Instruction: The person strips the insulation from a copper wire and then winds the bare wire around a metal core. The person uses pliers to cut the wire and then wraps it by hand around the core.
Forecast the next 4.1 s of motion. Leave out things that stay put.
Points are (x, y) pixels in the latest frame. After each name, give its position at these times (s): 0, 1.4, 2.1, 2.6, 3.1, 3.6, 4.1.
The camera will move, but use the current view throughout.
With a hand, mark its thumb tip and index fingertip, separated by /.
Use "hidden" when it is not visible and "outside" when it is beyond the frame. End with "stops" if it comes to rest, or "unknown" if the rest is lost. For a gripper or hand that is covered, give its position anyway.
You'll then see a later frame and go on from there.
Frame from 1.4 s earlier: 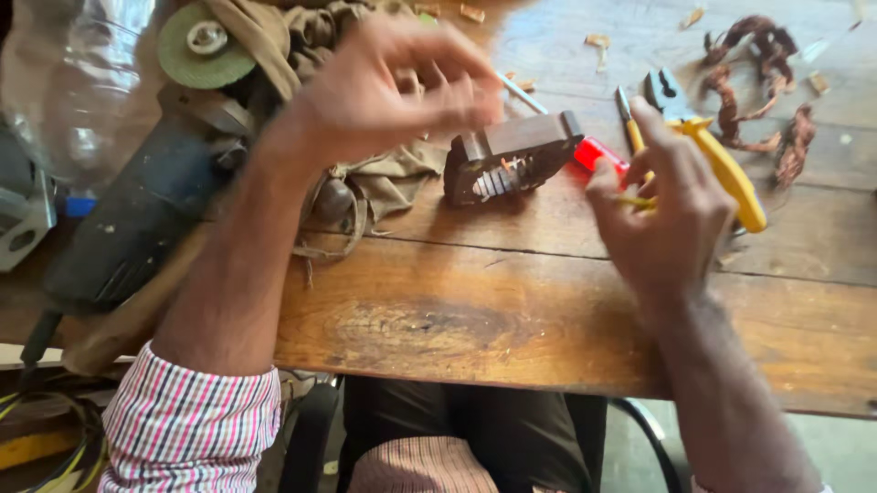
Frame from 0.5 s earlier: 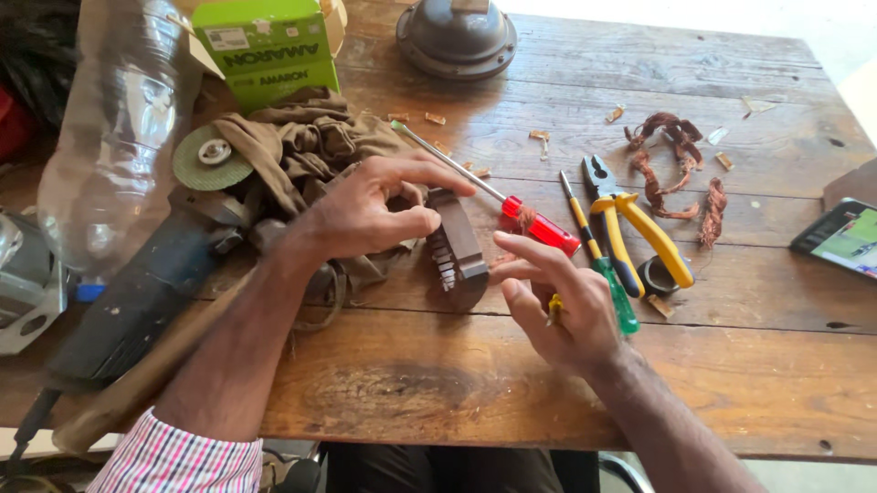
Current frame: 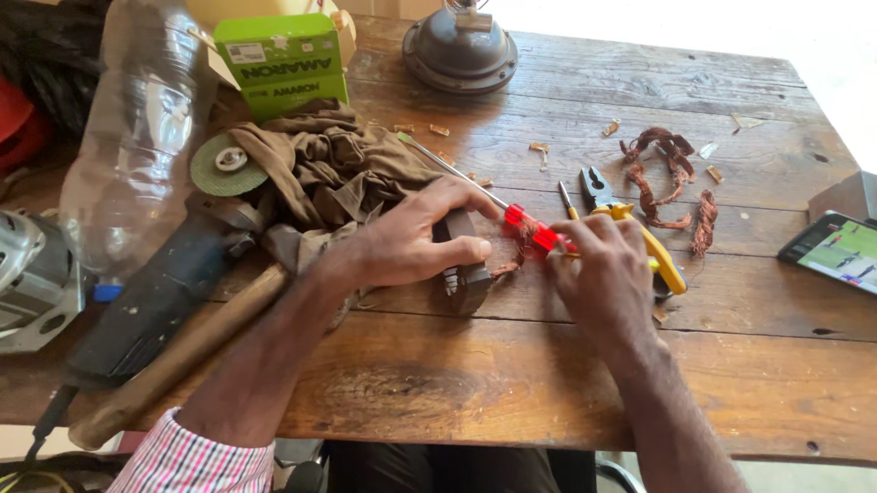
small yellow tester screwdriver: (570, 248) (603, 212) stops
crumpled brown cloth: (329, 167) (329, 167) (317, 152) (357, 157) (300, 143) (324, 148) (316, 156)
left hand: (485, 257)/(496, 218) (428, 293)/(440, 279) (424, 226)/(438, 199) (354, 147)/(350, 135) (390, 168)/(402, 140) (416, 189)/(423, 171) (421, 193)/(430, 174)
right hand: (550, 250)/(556, 226) (475, 307)/(471, 290) (484, 295)/(486, 263) (495, 283)/(497, 258) (496, 284)/(497, 261) (486, 299)/(486, 277) (490, 291)/(492, 269)

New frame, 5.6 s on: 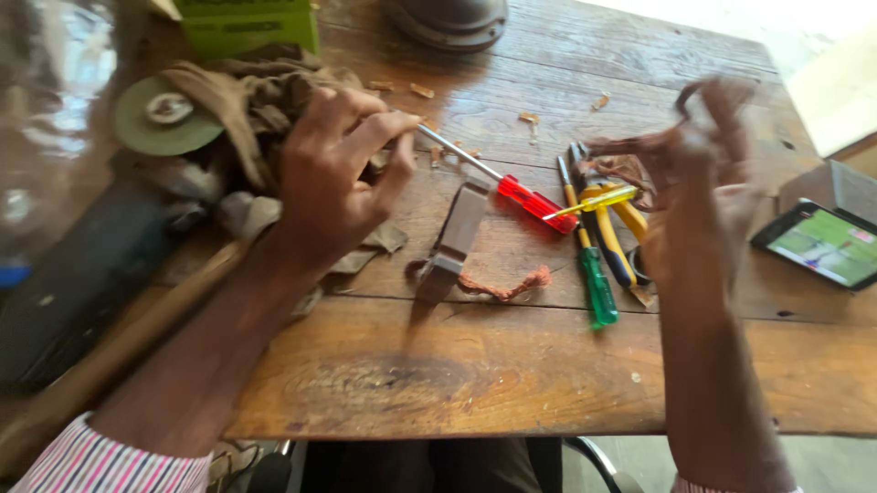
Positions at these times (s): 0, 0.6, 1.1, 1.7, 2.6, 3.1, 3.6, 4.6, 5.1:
long twisted copper wire bundle: (658, 141) (522, 197) (634, 157) (739, 161) (719, 151) (685, 159) (593, 203) (618, 155) (612, 161)
left hand: (403, 144)/(410, 121) (474, 208)/(481, 123) (467, 207)/(491, 157) (469, 210)/(496, 173) (469, 212)/(496, 178) (477, 214)/(496, 172) (484, 210)/(492, 188) unknown
right hand: (678, 133)/(704, 94) (561, 192)/(549, 183) (662, 153)/(650, 135) (795, 153)/(761, 143) (774, 147)/(741, 142) (724, 148)/(686, 156) (618, 203)/(604, 192) (643, 150)/(620, 165) (643, 147)/(624, 154)

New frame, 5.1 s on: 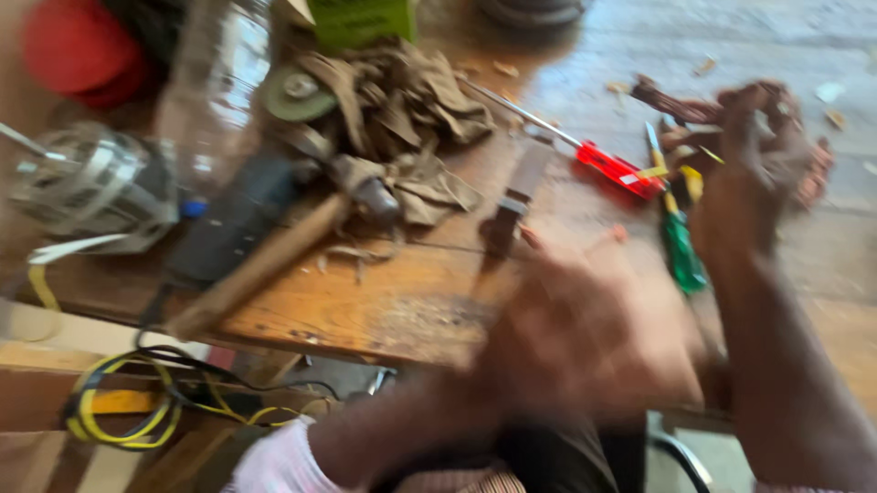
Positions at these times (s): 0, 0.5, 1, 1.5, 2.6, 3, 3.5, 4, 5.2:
long twisted copper wire bundle: (713, 112) (637, 138) (613, 115) (597, 116) (605, 117) (623, 102) (650, 110) (637, 116) (591, 100)
left hand: (652, 337)/(639, 277) (607, 121)/(621, 113) (598, 89)/(596, 77) (562, 63)/(541, 70) (601, 114)/(608, 73) (619, 123)/(616, 106) (613, 119)/(621, 105) (615, 105)/(610, 99) (624, 100)/(633, 94)
right hand: (754, 95)/(732, 108) (669, 130)/(654, 111) (653, 130)/(633, 127) (636, 145)/(620, 191) (604, 145)/(631, 108) (640, 128)/(661, 114) (653, 129)/(676, 121) (647, 138)/(669, 122) (574, 292)/(576, 240)

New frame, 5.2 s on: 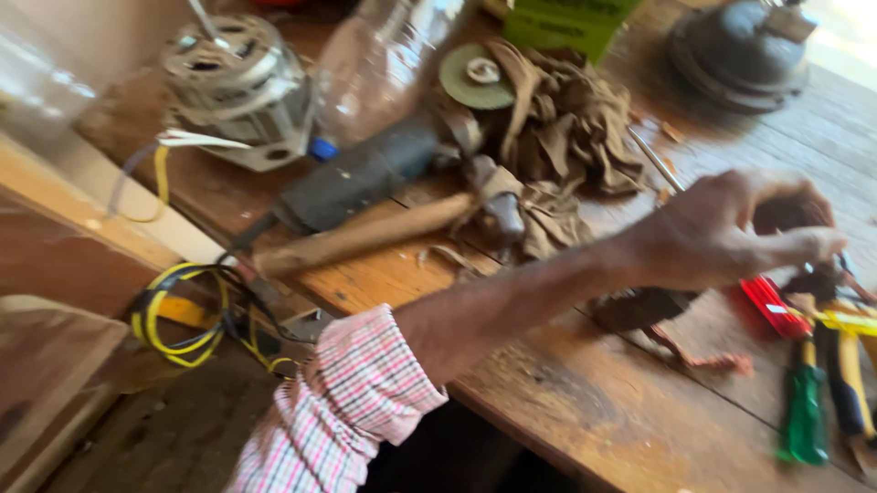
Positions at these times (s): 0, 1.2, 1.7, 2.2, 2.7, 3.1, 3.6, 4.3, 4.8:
long twisted copper wire bundle: (809, 233) (817, 256) (863, 274) (854, 277) outside outside (859, 288) (829, 294) (828, 301)
left hand: (851, 251)/(852, 244) (842, 292)/(817, 272) (838, 280)/(840, 259) (829, 277)/(825, 266) (822, 275)/(847, 260) (811, 268)/(821, 248) (822, 270)/(820, 263) (796, 271)/(778, 254) (808, 274)/(785, 259)
right hand: (685, 423)/(718, 373) (804, 286)/(837, 285) (824, 282)/(868, 293) (823, 286)/(851, 297) (849, 293)/(864, 295) (839, 288)/(874, 279) (817, 283)/(828, 284) (782, 281)/(798, 285) (791, 287)/(813, 290)

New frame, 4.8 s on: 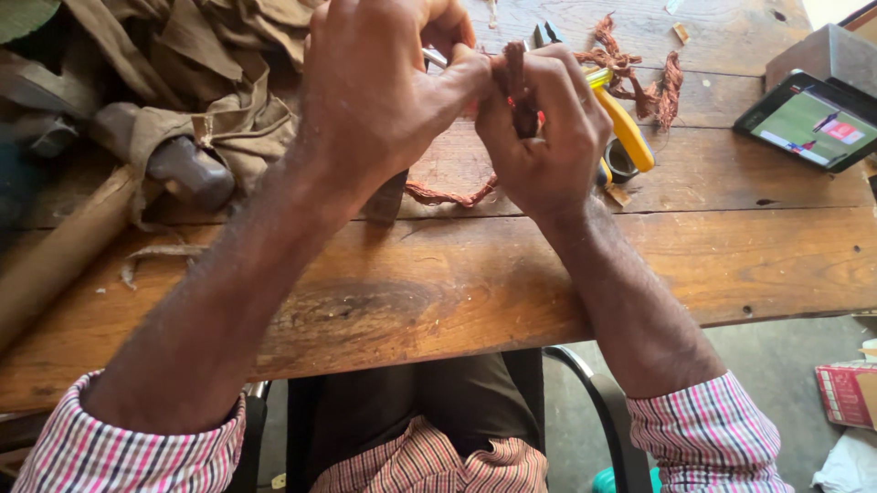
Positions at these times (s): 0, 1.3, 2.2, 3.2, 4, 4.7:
long twisted copper wire bundle: (514, 75) (557, 80) (568, 51) (520, 88) (531, 68) (536, 54)
left hand: (484, 58)/(462, 52) (487, 66)/(471, 53) (488, 41)/(491, 33) (474, 60)/(477, 38) (490, 51)/(479, 54) (488, 32)/(494, 34)
right hand: (489, 78)/(503, 71) (533, 74)/(547, 66) (528, 48)/(524, 48) (472, 84)/(495, 80) (498, 64)/(502, 64) (502, 58)/(514, 53)

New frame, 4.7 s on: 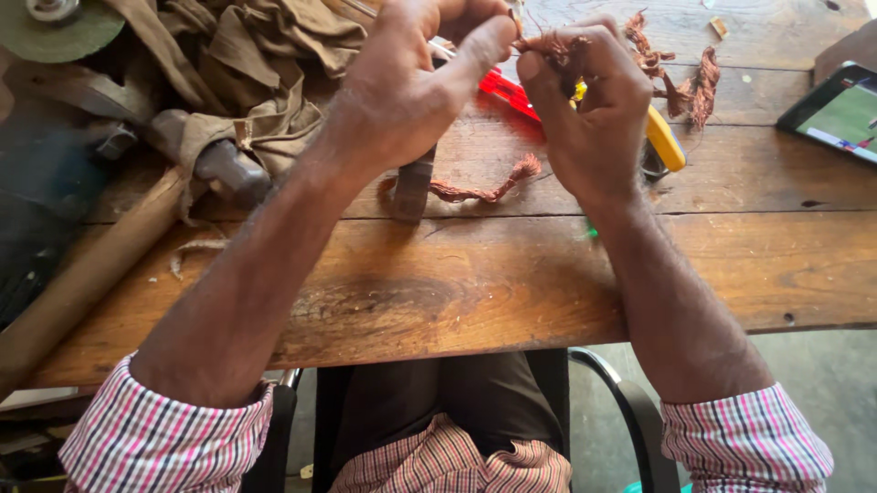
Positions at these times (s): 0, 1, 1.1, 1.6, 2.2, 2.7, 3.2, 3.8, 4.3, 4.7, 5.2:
long twisted copper wire bundle: (559, 52) (543, 82) (551, 83) (573, 78) (570, 71) (574, 61) (566, 78) (556, 107) (552, 103) (573, 112) (590, 100)
left hand: (509, 32)/(516, 34) (505, 75)/(497, 78) (508, 74)/(496, 77) (516, 66)/(512, 43) (518, 71)/(505, 73) (515, 58)/(513, 30) (508, 49)/(516, 39) (500, 59)/(500, 66) (499, 65)/(500, 74) (498, 47)/(498, 48) (522, 55)/(518, 24)
right hand: (526, 58)/(538, 53) (517, 80)/(529, 72) (518, 77)/(530, 74) (536, 56)/(551, 52) (537, 68)/(534, 66) (542, 59)/(544, 48) (533, 59)/(540, 55) (513, 75)/(527, 84) (516, 72)/(529, 70) (531, 67)/(542, 69) (534, 57)/(556, 47)

